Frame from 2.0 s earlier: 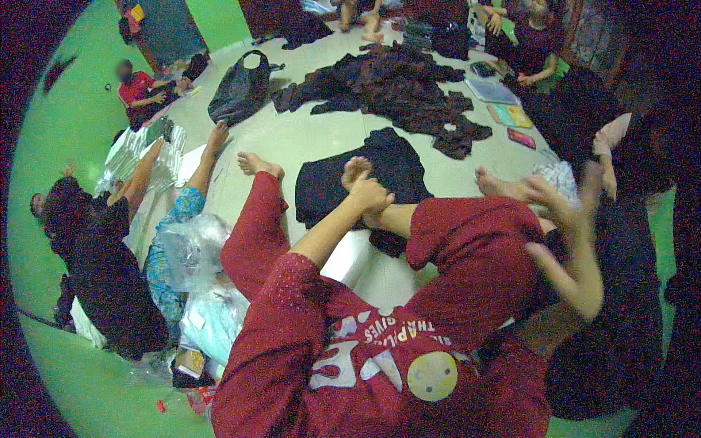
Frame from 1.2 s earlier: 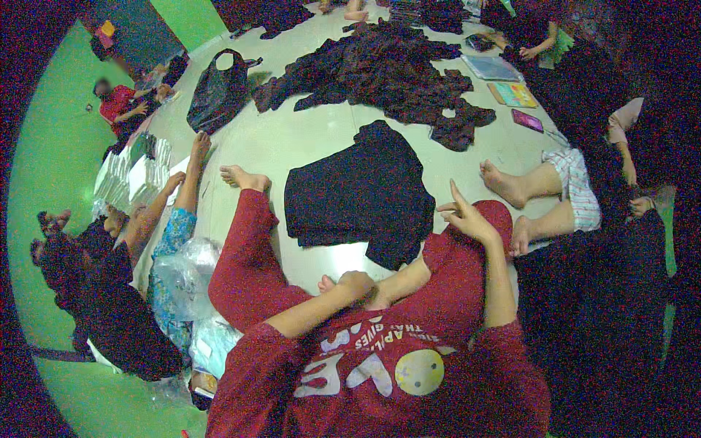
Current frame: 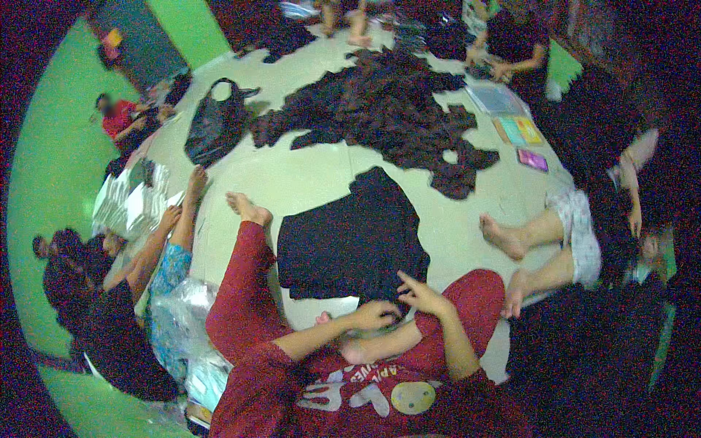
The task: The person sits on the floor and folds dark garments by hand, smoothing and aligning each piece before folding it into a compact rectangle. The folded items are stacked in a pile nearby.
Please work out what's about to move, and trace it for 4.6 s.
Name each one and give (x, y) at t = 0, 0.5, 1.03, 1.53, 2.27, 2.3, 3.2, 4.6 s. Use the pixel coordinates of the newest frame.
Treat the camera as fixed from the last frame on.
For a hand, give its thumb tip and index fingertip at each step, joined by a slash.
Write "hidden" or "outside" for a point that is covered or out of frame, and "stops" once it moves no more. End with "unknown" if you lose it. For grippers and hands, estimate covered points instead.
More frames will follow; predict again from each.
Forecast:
left hand: (392, 322)/(399, 317) (364, 326)/(361, 321) (370, 339)/(358, 335) (369, 339)/(350, 338) (397, 285)/(394, 273) (399, 277)/(394, 261) (329, 250)/(314, 236) (245, 275)/(236, 279)
right hand: (399, 299)/(399, 270) (414, 280)/(408, 259) (429, 293)/(424, 276) (426, 293)/(420, 274) (425, 289)/(417, 269) (425, 286)/(418, 266) (384, 253)/(377, 235) (403, 254)/(392, 238)

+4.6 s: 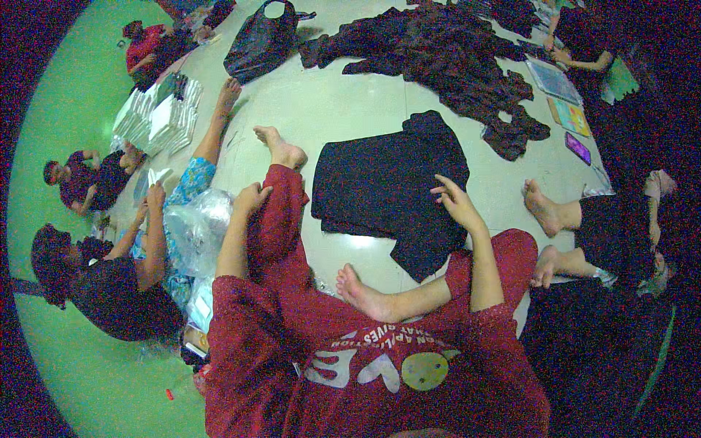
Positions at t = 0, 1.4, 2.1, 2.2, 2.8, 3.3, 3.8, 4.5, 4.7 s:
left hand: (270, 189)/(258, 193) (411, 275)/(416, 263) (418, 286)/(415, 275) (392, 292)/(389, 279) (435, 282)/(432, 275) (406, 306)/(419, 295) (416, 268)/(422, 260) (426, 232)/(426, 227) (440, 250)/(442, 237)
right hand: (443, 195)/(436, 175) (433, 214)/(429, 192) (483, 233)/(484, 206) (483, 234)/(485, 206) (493, 229)/(494, 203) (505, 233)/(504, 213) (471, 220)/(469, 197) (432, 258)/(430, 223) (435, 252)/(428, 221)

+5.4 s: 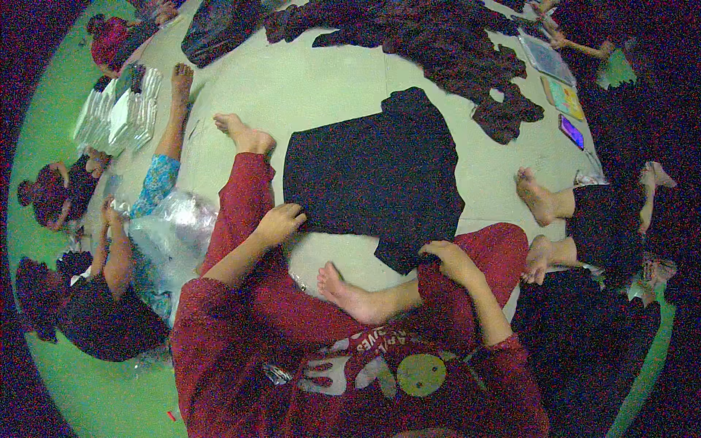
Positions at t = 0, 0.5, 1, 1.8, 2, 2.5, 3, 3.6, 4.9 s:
left hand: (295, 222)/(300, 215) (303, 175)/(297, 167) (285, 178)/(279, 178) (423, 207)/(418, 182) (311, 204)/(289, 192) (393, 119)/(381, 118) (414, 106)/(409, 91) (422, 180)/(428, 173) (448, 183)/(441, 153)
right hand: (444, 262)/(423, 251) (452, 163)/(450, 125) (442, 207)/(433, 170) (442, 201)/(466, 161) (435, 226)/(435, 188) (439, 229)/(422, 209) (438, 233)/(418, 207) (427, 183)/(426, 146) (474, 179)/(500, 145)

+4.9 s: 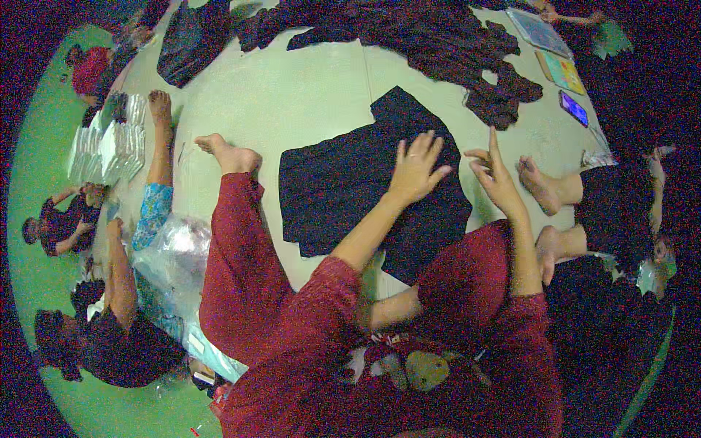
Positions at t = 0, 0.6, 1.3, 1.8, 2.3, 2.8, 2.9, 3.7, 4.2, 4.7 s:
black T-shirt: (367, 175) (366, 178) (377, 171) (368, 173) (398, 166) (323, 107) (311, 102) (324, 87) (315, 97) (315, 97)
left hand: (445, 171)/(434, 140) (296, 185)/(284, 181) (433, 150)/(426, 148) (404, 172)/(394, 152) (387, 155)/(373, 152) (304, 77)/(283, 64) (323, 100)/(302, 88) (343, 117)/(331, 100) (388, 244)/(389, 234) (409, 252)/(407, 251)
right hand: (472, 165)/(495, 126) (438, 186)/(427, 160) (485, 145)/(479, 126) (443, 183)/(434, 161) (471, 163)/(467, 140) (455, 181)/(451, 155) (449, 187)/(445, 159) (437, 185)/(434, 166) (453, 180)/(452, 157) (460, 209)/(458, 179)

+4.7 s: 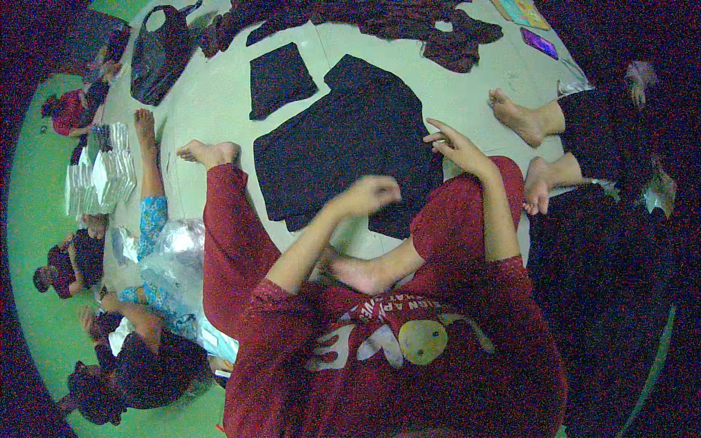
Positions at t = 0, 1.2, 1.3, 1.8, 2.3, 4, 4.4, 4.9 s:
left hand: (395, 199)/(394, 199) (281, 225)/(284, 217) (283, 228)/(287, 221) (274, 188)/(267, 181) (269, 190)/(258, 183) (382, 158)/(394, 139) (389, 140)/(391, 134) (267, 167)/(266, 153)
right hand: (435, 147)/(426, 120) (436, 208)/(408, 200) (436, 208)/(409, 201) (415, 109)/(398, 84) (416, 165)/(401, 146) (426, 135)/(413, 113) (405, 143)/(386, 126) (402, 151)/(386, 138)

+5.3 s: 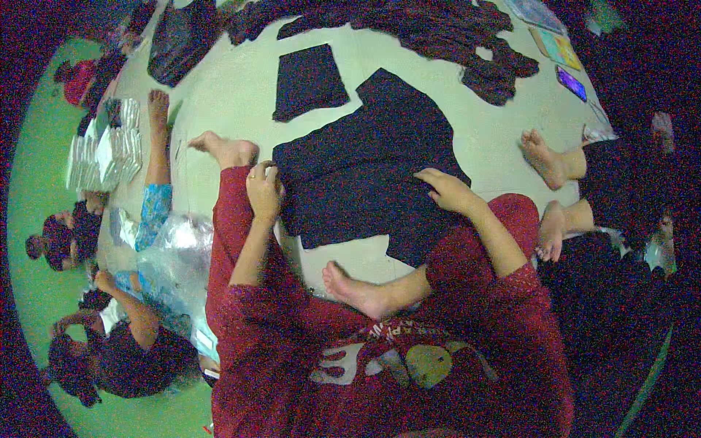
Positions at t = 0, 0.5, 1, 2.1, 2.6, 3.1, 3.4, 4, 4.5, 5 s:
black T-shirt: (364, 175) (369, 172) (377, 165) (365, 165) (380, 160) (421, 163) (422, 171) (401, 171) (312, 66) (314, 78)
left hand: (279, 179)/(279, 170) (416, 186)/(419, 173) (427, 166)/(426, 150) (299, 175)/(291, 175) (315, 153)/(299, 154) (423, 148)/(413, 136) (459, 175)/(451, 150) (384, 155)/(369, 150) (310, 36)/(294, 18) (341, 84)/(320, 67)
right hand: (429, 193)/(415, 174) (470, 188)/(459, 165) (470, 183)/(463, 158) (433, 171)/(415, 154) (480, 137)/(470, 115) (478, 156)/(471, 132) (464, 155)/(460, 137) (465, 167)/(463, 144) (467, 173)/(463, 147) (469, 174)/(464, 146)

